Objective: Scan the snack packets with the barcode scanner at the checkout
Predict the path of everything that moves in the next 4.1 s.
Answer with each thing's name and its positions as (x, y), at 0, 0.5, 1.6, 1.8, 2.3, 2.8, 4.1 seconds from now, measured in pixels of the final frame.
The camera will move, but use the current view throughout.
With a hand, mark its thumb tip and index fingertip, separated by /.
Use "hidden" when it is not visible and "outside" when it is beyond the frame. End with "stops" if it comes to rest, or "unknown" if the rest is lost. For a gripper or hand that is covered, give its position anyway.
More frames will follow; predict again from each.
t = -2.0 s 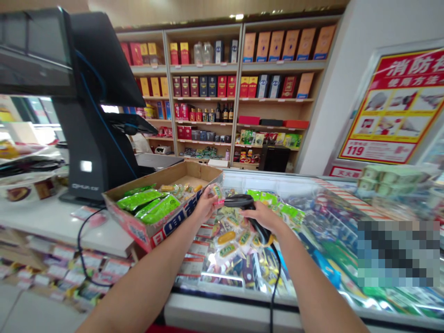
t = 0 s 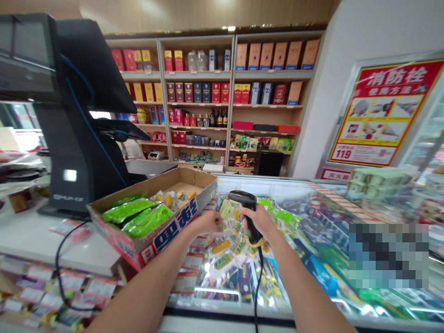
black barcode scanner: (248, 209) (246, 210) (226, 193) (220, 184) (257, 199) (253, 209) (252, 210)
small clear snack packet: (223, 219) (215, 203) (190, 183) (174, 185) hidden hidden hidden
small clear snack packet: hidden hidden hidden hidden hidden (227, 215) (220, 200)
left hand: (222, 230)/(219, 222) (222, 208)/(217, 198) (196, 179)/(193, 181) (185, 173)/(182, 176) (245, 221)/(245, 214) (228, 221)/(228, 220) (227, 202)/(221, 195)
right hand: (239, 208)/(243, 218) (238, 211)/(240, 220) (216, 195)/(220, 201) (209, 186)/(214, 191) (247, 198)/(249, 207) (244, 209)/(248, 218) (241, 212)/(243, 221)

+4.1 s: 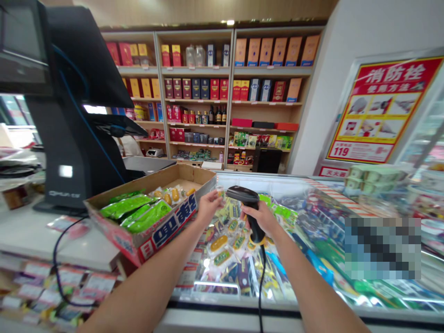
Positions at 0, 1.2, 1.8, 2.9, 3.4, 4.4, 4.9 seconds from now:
black barcode scanner: (250, 205) (215, 185) (276, 209) (264, 200) (256, 209) (250, 210) (247, 208)
small clear snack packet: (219, 196) (179, 180) hidden hidden hidden hidden hidden
small clear snack packet: hidden hidden hidden hidden (243, 261) (219, 199) (211, 192)
left hand: (226, 197)/(220, 191) (172, 172)/(176, 170) (245, 258)/(257, 234) (252, 262)/(238, 248) (242, 271)/(239, 261) (225, 206)/(221, 191) (219, 196)/(212, 187)
right hand: (240, 208)/(242, 216) (207, 185)/(208, 189) (272, 210)/(272, 214) (260, 200)/(253, 201) (251, 210)/(245, 209) (241, 210)/(241, 216) (237, 207)/(238, 215)

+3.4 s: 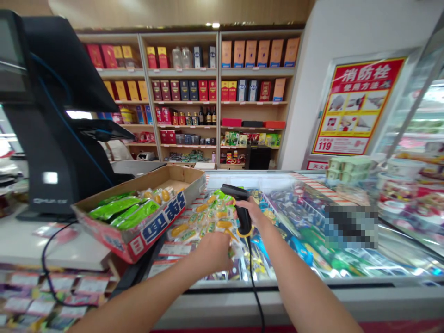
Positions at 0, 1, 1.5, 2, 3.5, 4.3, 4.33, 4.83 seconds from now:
black barcode scanner: (240, 202) (234, 203) (231, 201) (203, 181) (228, 195) (199, 180) (198, 180) (231, 188)
small clear snack packet: (230, 250) (206, 195) (199, 190) (158, 180) hidden hidden hidden hidden
small clear snack packet: hidden hidden hidden hidden (205, 191) (153, 175) (149, 179) hidden
left hand: (228, 259)/(226, 250) (213, 202)/(209, 188) (206, 193)/(201, 185) (172, 173)/(156, 164) (205, 192)/(202, 187) (160, 178)/(150, 170) (157, 178)/(146, 169) (206, 208)/(211, 204)
right hand: (235, 203)/(230, 202) (226, 203)/(227, 209) (222, 201)/(224, 208) (194, 181)/(197, 183) (221, 192)/(222, 200) (189, 180)/(193, 184) (187, 180)/(191, 184) (225, 185)/(227, 191)

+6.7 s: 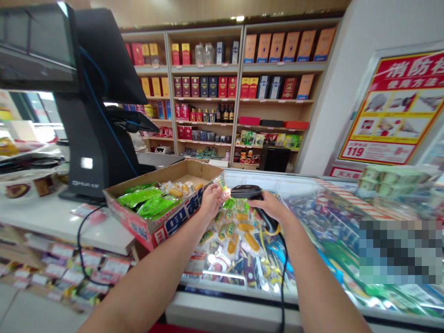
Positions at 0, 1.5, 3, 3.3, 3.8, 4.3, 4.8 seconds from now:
black barcode scanner: (255, 199) (252, 198) (245, 194) (220, 177) (240, 184) (258, 196) (255, 197)
small clear snack packet: hidden hidden (215, 179) (170, 159) hidden hidden hidden
small clear snack packet: hidden hidden hidden hidden hidden (218, 216) (218, 194)
right hand: (247, 204)/(250, 206) (244, 196)/(247, 201) (236, 194)/(236, 198) (209, 178)/(211, 181) (231, 183)/(233, 187) (249, 194)/(252, 200) (248, 196)/(248, 200)

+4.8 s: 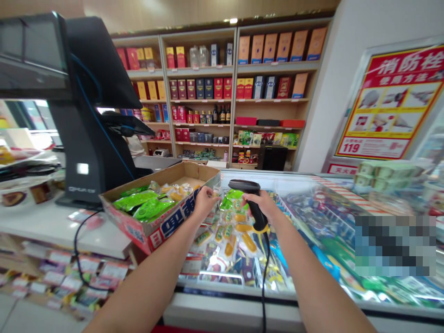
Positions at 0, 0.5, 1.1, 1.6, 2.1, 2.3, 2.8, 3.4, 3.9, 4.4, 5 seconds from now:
black barcode scanner: (250, 196) (250, 198) (239, 194) (226, 183) (254, 194) (257, 196) (255, 196) (252, 200) (246, 197) (228, 184) (252, 197)
small clear snack packet: (215, 195) (216, 191) (210, 182) (184, 166) hidden hidden hidden hidden hidden hidden hidden
small clear snack packet: hidden hidden hidden hidden (212, 231) (218, 211) (219, 193) (220, 192) (214, 181) (199, 173) hidden
left hand: (220, 198)/(213, 194) (220, 195)/(212, 193) (211, 185)/(207, 181) (191, 174)/(193, 164) (205, 229)/(208, 232) (216, 214)/(216, 212) (228, 196)/(216, 195) (227, 196)/(216, 195) (213, 184)/(210, 179) (198, 179)/(203, 172) (216, 208)/(216, 205)
right hand: (243, 196)/(244, 199) (241, 198)/(243, 202) (231, 194)/(232, 197) (216, 183)/(219, 187) (246, 193)/(247, 197) (248, 194)/(249, 199) (247, 196)/(247, 200) (244, 200)/(245, 206) (237, 197)/(238, 201) (219, 185)/(221, 188) (243, 196)/(245, 200)

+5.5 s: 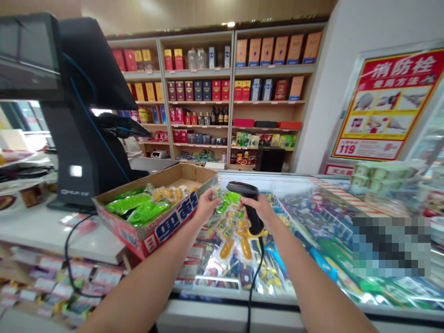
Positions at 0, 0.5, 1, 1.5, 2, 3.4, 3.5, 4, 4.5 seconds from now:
black barcode scanner: (249, 199) (246, 206) (245, 207) (245, 205) (215, 181) (250, 203) (249, 204) (249, 205) (234, 190)
small clear snack packet: (216, 193) (211, 189) (211, 189) (210, 187) (150, 177) hidden hidden hidden hidden
small clear snack packet: hidden hidden hidden hidden hidden (219, 197) (219, 197) (219, 195) (190, 171)
left hand: (223, 200)/(220, 191) (218, 192)/(212, 186) (216, 191)/(211, 185) (217, 190)/(213, 182) (169, 172)/(167, 156) (225, 202)/(220, 192) (225, 202)/(220, 192) (224, 201)/(220, 192) (192, 177)/(192, 167)
right hand: (240, 199)/(241, 204) (235, 209)/(238, 211) (235, 210)/(237, 211) (235, 208)/(238, 210) (205, 184)/(208, 185) (241, 206)/(243, 213) (240, 207)/(243, 213) (239, 208)/(242, 213) (224, 191)/(227, 197)

